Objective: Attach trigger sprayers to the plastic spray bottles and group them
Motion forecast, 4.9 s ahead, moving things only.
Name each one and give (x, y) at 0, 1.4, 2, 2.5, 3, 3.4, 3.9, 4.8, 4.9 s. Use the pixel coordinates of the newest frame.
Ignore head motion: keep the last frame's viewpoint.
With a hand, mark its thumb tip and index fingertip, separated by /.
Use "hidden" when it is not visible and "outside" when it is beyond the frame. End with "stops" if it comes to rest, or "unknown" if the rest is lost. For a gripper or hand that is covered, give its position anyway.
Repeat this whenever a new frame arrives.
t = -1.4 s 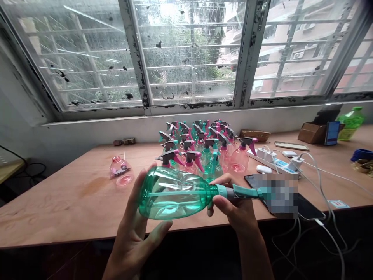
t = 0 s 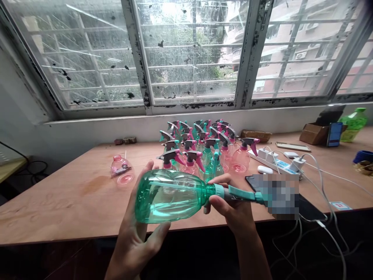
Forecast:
green translucent plastic bottle: (171, 197) (168, 194) (169, 193) (169, 194) (172, 189) (166, 192) (169, 190) (171, 174) (173, 172)
teal and grey trigger sprayer: (238, 194) (238, 200) (240, 201) (240, 202) (243, 200) (239, 204) (238, 202) (233, 196) (234, 194)
left hand: (170, 209)/(149, 170) (156, 204)/(147, 167) (156, 199)/(147, 166) (156, 199)/(147, 167) (168, 205)/(144, 168) (150, 205)/(147, 173) (156, 205)/(145, 172) (159, 190)/(140, 175) (161, 191)/(140, 174)
right hand: (207, 197)/(211, 187) (203, 206)/(209, 192) (206, 206)/(210, 193) (206, 208)/(211, 193) (208, 206)/(213, 191) (201, 208)/(209, 191) (203, 207)/(209, 191) (199, 199)/(207, 185) (201, 196)/(208, 184)

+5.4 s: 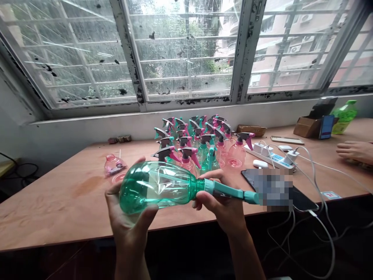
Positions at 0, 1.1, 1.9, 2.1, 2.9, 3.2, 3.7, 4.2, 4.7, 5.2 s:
green translucent plastic bottle: (159, 186) (167, 189) (164, 189) (161, 190) (164, 187) (160, 193) (163, 186) (160, 186) (162, 183) (164, 178)
teal and grey trigger sprayer: (230, 191) (234, 188) (231, 196) (230, 192) (229, 195) (228, 193) (226, 190) (225, 198) (229, 187) (229, 188)
left hand: (159, 198)/(133, 180) (166, 206)/(134, 168) (162, 206)/(143, 167) (162, 208)/(136, 167) (160, 207)/(135, 167) (152, 210)/(134, 169) (159, 197)/(137, 164) (145, 209)/(134, 167) (143, 205)/(119, 171) (145, 199)/(131, 173)
right hand: (194, 196)/(202, 183) (200, 194)/(207, 180) (196, 200)/(203, 184) (197, 199)/(202, 185) (196, 199)/(202, 184) (195, 198)/(200, 184) (194, 195)/(200, 182) (191, 203)/(198, 183) (196, 192)/(202, 180) (197, 193)/(202, 179)

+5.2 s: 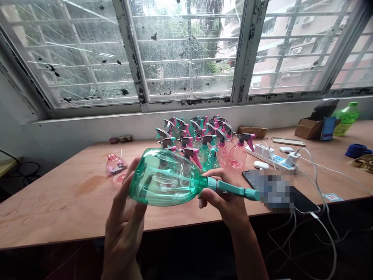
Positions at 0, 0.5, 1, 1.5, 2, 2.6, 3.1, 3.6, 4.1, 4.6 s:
green translucent plastic bottle: (166, 178) (164, 188) (166, 187) (173, 180) (171, 183) (172, 174) (169, 173) (174, 174) (182, 178) (177, 176)
teal and grey trigger sprayer: (231, 189) (227, 191) (227, 193) (231, 186) (231, 186) (232, 187) (230, 187) (233, 183) (240, 178) (235, 177)
left hand: (147, 199)/(134, 173) (160, 198)/(142, 165) (169, 205)/(139, 163) (173, 202)/(139, 165) (168, 205)/(141, 167) (167, 197)/(146, 164) (165, 192)/(146, 171) (164, 195)/(151, 173) (161, 194)/(156, 181) (172, 192)/(155, 179)
right hand: (199, 193)/(204, 180) (195, 196)/(201, 182) (196, 198)/(203, 181) (202, 189)/(207, 178) (201, 190)/(205, 181) (201, 190)/(205, 179) (199, 190)/(203, 179) (206, 184)/(209, 180) (214, 177)/(212, 180) (213, 172)/(211, 189)

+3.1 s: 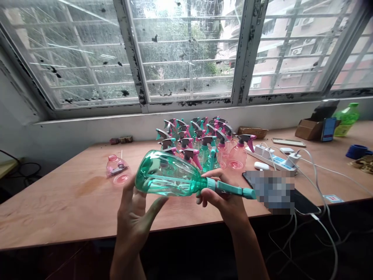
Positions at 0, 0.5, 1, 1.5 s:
green translucent plastic bottle: (169, 174) (174, 175) (182, 179) (177, 177)
teal and grey trigger sprayer: (230, 188) (232, 184) (240, 179) (235, 178)
left hand: (165, 193)/(146, 172) (164, 196)/(152, 174) (161, 195)/(156, 182) (172, 193)/(155, 180)
right hand: (199, 191)/(203, 180) (206, 186)/(209, 181) (214, 179)/(212, 181) (212, 173)/(211, 190)

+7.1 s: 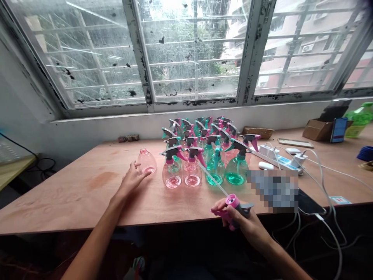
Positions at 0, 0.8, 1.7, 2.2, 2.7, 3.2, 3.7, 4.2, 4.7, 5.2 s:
pink translucent plastic bottle: (141, 169) (137, 179) (165, 208) (173, 194) (173, 194) (189, 197) (190, 198) (192, 199) (196, 195) (197, 197)
pink and grey trigger sprayer: (234, 210) (235, 209) (236, 202) (234, 204) (242, 199) (222, 196) (222, 195) (225, 198) stops
right hand: (225, 205)/(218, 210) (242, 190)/(219, 204) (224, 204)/(225, 212) (232, 201)/(219, 211) (242, 187)/(231, 205) (211, 201)/(224, 212) (218, 198)/(216, 207) (218, 201)/(211, 196) (217, 200)/(217, 194) (217, 199)/(216, 194)

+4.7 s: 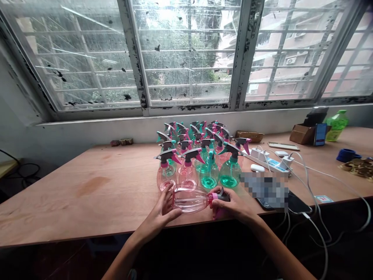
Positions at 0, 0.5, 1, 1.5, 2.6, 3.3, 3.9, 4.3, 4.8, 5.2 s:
pink translucent plastic bottle: (191, 199) (192, 201) (192, 199) (193, 202) stops
left hand: (182, 210)/(175, 181) (183, 220)/(174, 182) (182, 218)/(173, 183) (183, 221)/(174, 184) (183, 219)/(172, 183) (184, 222)/(177, 185) (182, 218)/(174, 184) (183, 221)/(175, 185) (184, 226)/(179, 187) (184, 219)/(177, 185)

